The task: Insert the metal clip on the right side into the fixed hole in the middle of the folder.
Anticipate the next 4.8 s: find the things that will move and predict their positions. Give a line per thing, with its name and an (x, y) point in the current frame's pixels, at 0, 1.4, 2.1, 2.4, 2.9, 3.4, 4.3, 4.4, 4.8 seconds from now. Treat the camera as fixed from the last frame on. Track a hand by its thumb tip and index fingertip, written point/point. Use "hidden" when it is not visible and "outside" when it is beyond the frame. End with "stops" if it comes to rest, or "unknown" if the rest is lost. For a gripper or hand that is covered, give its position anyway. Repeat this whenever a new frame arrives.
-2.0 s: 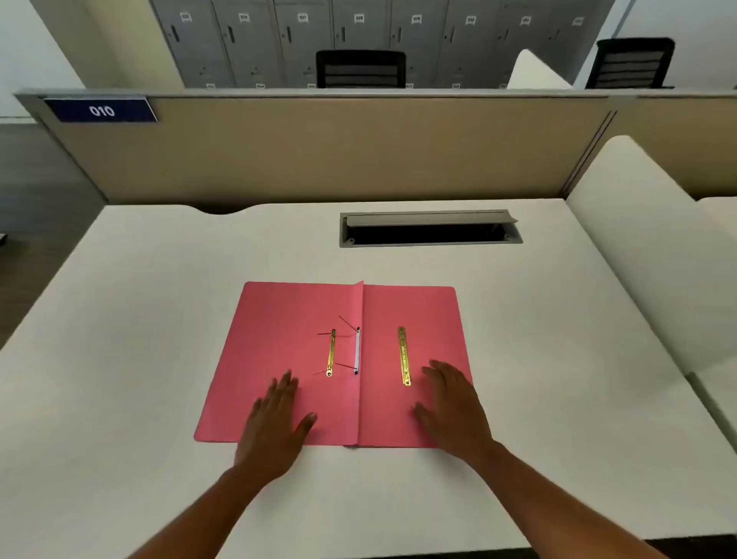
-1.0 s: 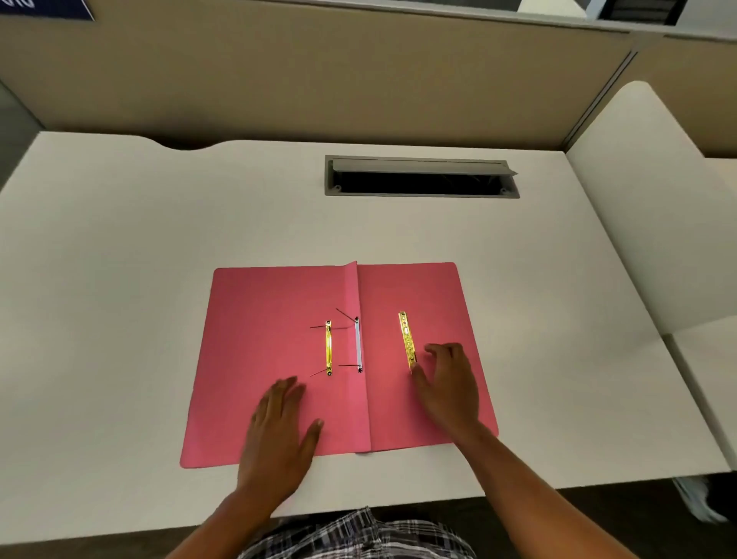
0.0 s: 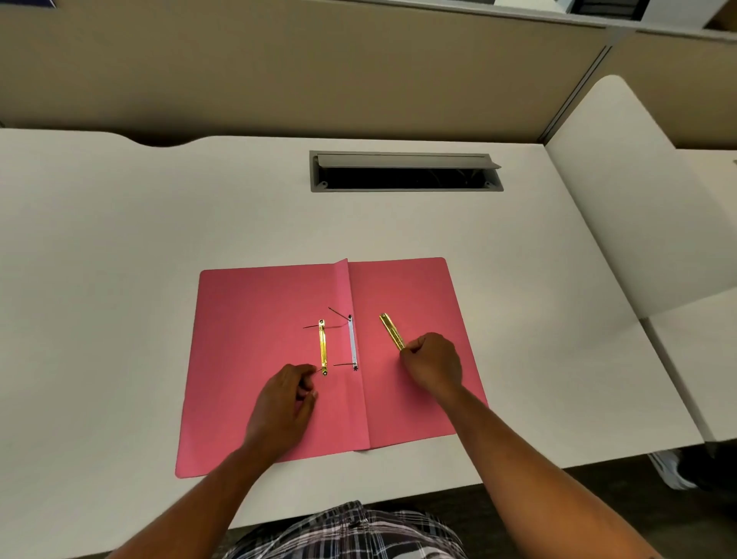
gold metal clip bar: (396, 338) (336, 318) (345, 326) (350, 333) (344, 339) (347, 342) (348, 348) stops
left hand: (313, 395)/(315, 372) (334, 320)/(344, 311) (341, 322)/(346, 309) (337, 361)/(347, 347) (344, 368)/(353, 360) (344, 366)/(354, 357) (341, 366)/(346, 349) (333, 359)/(336, 339) (346, 360)/(346, 338)
right hand: (405, 351)/(404, 353) (347, 340)/(347, 338) (354, 346)/(354, 343) (355, 350)/(355, 348) (354, 348)/(355, 343) (355, 348)/(354, 344) (354, 352)/(356, 347) (354, 354)/(357, 349) (356, 359)/(362, 352)

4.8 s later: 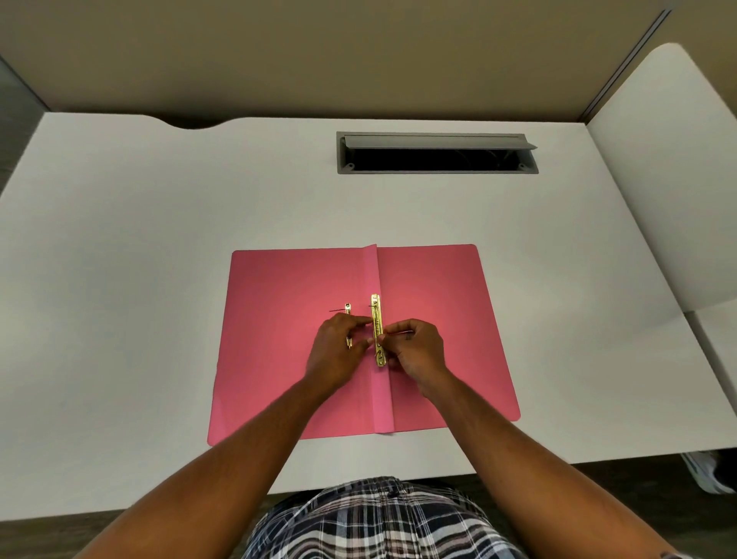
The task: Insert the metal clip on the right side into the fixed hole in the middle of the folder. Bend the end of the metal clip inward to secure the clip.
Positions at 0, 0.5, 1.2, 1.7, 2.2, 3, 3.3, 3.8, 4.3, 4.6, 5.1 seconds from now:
left hand: (370, 342)/(371, 320) (375, 345)/(374, 314) (381, 356)/(374, 315) (381, 358)/(375, 312) (381, 356)/(376, 313) (382, 356)/(376, 313) (382, 357)/(375, 313) (382, 357)/(377, 314) (370, 348)/(376, 316) (369, 345)/(376, 314) (377, 345)/(375, 313)
right hand: (381, 341)/(386, 334) (381, 340)/(387, 342) (388, 335)/(378, 322) (374, 304)/(372, 294) (381, 299)/(382, 295) (377, 298)/(374, 294) (377, 293)/(380, 288) (392, 279)/(392, 273) (383, 344)/(388, 360) (386, 363)/(385, 369) (391, 366)/(390, 359)

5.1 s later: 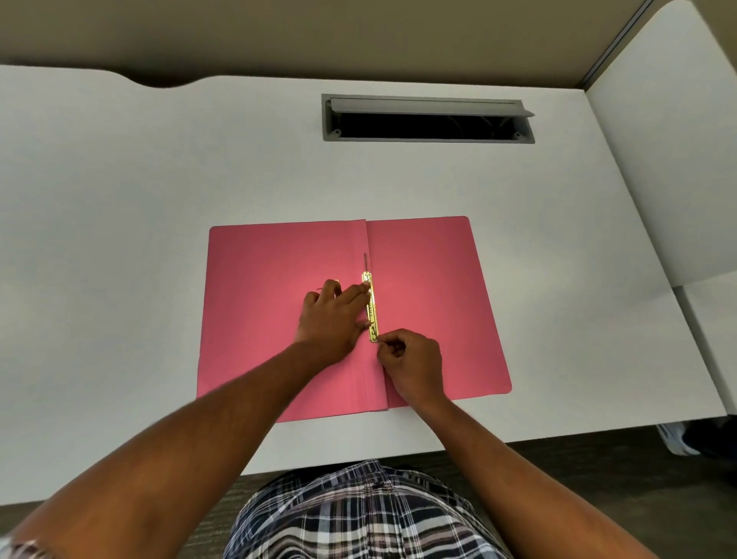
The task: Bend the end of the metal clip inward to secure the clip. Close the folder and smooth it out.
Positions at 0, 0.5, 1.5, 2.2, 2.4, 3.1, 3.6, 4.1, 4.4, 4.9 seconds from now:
left hand: (366, 323)/(363, 290) (377, 330)/(364, 292) (372, 335)/(366, 289) (348, 339)/(354, 296) (323, 328)/(318, 287) (252, 322)/(210, 297) (246, 308)/(201, 296) (222, 302)/(199, 300) (229, 285)/(204, 299) (235, 267)/(223, 285)
right hand: (380, 345)/(379, 337) (378, 344)/(376, 340) (384, 354)/(380, 348) (376, 350)/(375, 327) (376, 342)/(370, 322) (371, 307)/(363, 275) (363, 314)/(358, 251) (363, 313)/(360, 262) (364, 310)/(362, 261) (365, 311)/(365, 265)

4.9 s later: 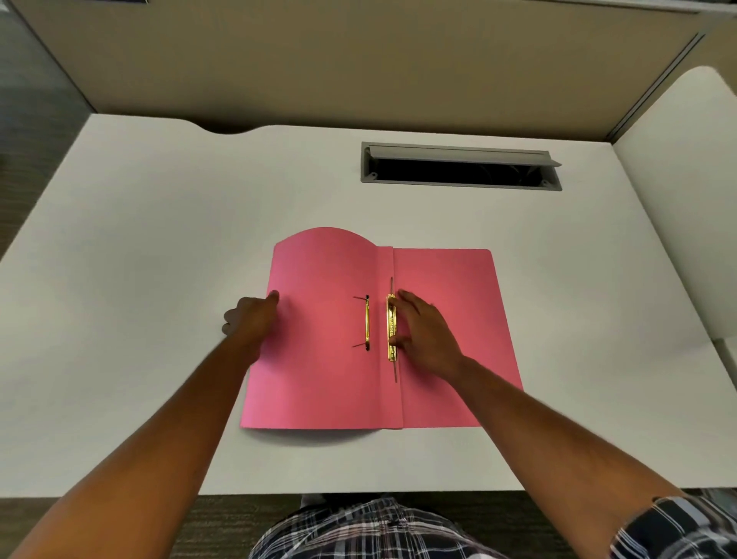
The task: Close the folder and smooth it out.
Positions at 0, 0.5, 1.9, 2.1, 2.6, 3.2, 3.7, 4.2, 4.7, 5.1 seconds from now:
pink paper folder: (382, 337) (383, 336) (421, 335) (411, 325) (407, 330) (408, 330) (405, 329) (405, 329) (396, 332) (382, 327)
left hand: (275, 290)/(261, 306) (276, 291)/(278, 303) (382, 314)/(379, 303) (380, 312)/(364, 290) (367, 342)/(351, 300) (374, 358)/(364, 321) (366, 399)/(355, 353) (364, 379)/(350, 350) (340, 323)/(341, 328) (320, 320)/(324, 317)
right hand: (391, 340)/(394, 296) (391, 340)/(396, 297) (466, 329)/(476, 314) (481, 315)/(483, 311) (449, 322)/(467, 300) (344, 315)/(350, 283) (341, 293)/(354, 256) (406, 300)/(417, 278) (440, 322)/(466, 315) (431, 315)/(433, 308)

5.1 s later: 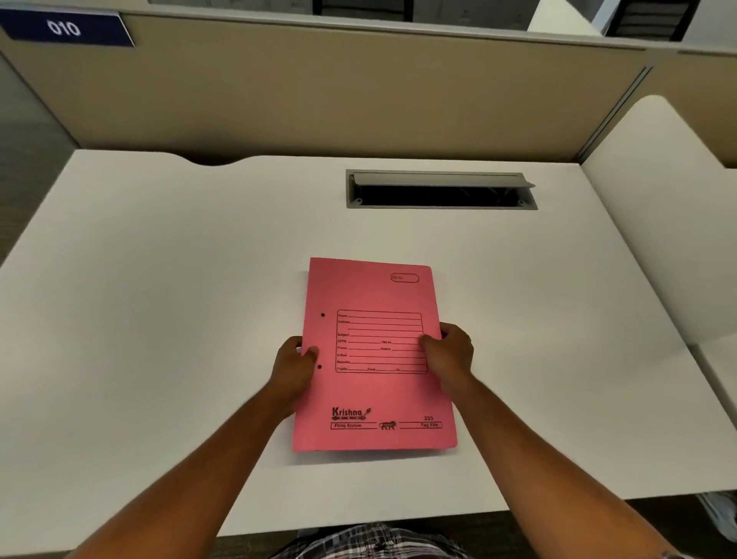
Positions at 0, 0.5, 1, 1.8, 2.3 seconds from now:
pink paper folder: (374, 350) (342, 322) (311, 269) (285, 211) (284, 207)
left hand: (312, 346)/(316, 343) (278, 319)/(283, 317) (254, 275)/(261, 265) (235, 205)/(229, 194) (251, 238)/(241, 209)
right hand: (422, 336)/(423, 329) (389, 323)/(386, 323) (365, 283)/(361, 270) (325, 215)/(342, 205) (321, 231)/(330, 219)

